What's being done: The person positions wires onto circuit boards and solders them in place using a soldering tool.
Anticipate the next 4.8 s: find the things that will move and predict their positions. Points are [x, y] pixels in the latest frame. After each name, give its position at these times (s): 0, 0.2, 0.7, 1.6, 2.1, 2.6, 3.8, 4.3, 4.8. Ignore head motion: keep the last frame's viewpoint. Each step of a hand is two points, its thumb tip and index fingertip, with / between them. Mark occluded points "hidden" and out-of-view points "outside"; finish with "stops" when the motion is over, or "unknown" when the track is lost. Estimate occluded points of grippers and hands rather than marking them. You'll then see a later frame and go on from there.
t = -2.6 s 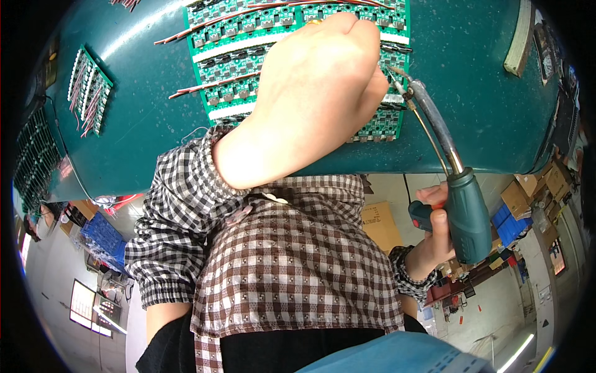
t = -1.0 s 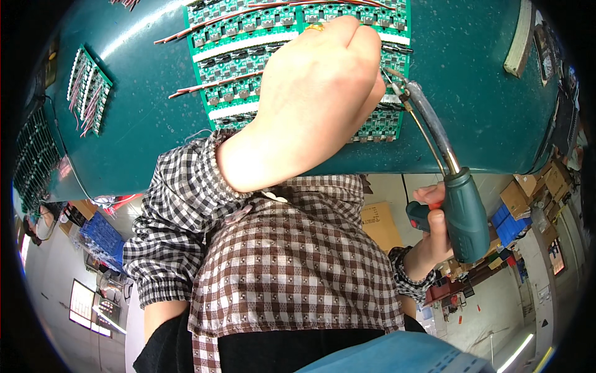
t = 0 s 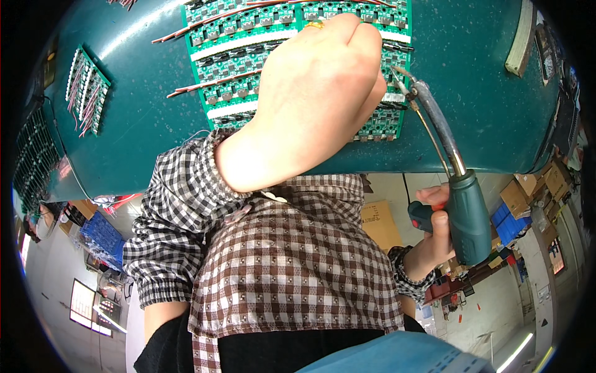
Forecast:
green soldering gun: [467, 200] [476, 197] [494, 168] [496, 165] [493, 161] [496, 159] [490, 160] [498, 187] [493, 194]
thin red and white wire: hidden hidden [363, 70] [347, 66] [345, 62] hidden hidden hidden hidden
left hand: [362, 65]/[362, 61] [359, 62]/[362, 59] [345, 76]/[350, 68] [344, 66]/[343, 62] [339, 62]/[340, 59] [348, 61]/[347, 57] unknown
right hand: [438, 211]/[442, 188] [454, 211]/[453, 181] [494, 179]/[475, 146] [495, 182]/[475, 145] [490, 176]/[470, 141] [495, 175]/[475, 141] [490, 169]/[473, 146] [497, 200]/[481, 169] [488, 208]/[475, 176]

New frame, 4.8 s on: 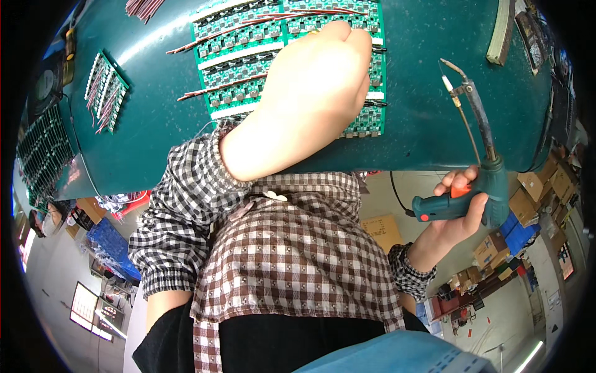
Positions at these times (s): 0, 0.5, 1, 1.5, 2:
green soldering gun: [491, 185] [483, 190] [469, 192] [461, 191] [460, 189]
right hand: [487, 199]/[471, 169] [470, 208]/[462, 174] [442, 206]/[445, 180] [432, 200]/[444, 174] [432, 198]/[443, 173]

